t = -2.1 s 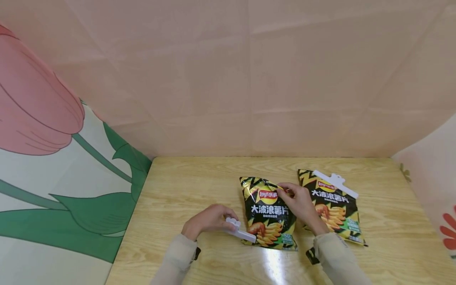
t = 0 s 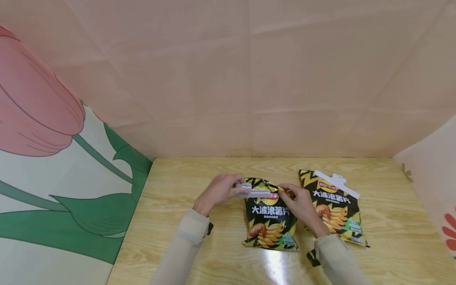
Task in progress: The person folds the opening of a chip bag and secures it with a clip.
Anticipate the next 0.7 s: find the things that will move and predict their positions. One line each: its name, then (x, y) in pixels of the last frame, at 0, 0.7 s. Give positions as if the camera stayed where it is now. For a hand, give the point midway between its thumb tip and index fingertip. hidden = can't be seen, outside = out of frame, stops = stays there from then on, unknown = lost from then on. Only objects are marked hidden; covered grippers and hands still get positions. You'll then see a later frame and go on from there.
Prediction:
white plastic bag clip: (252, 192) (255, 181)
left hand: (256, 191) (260, 181)

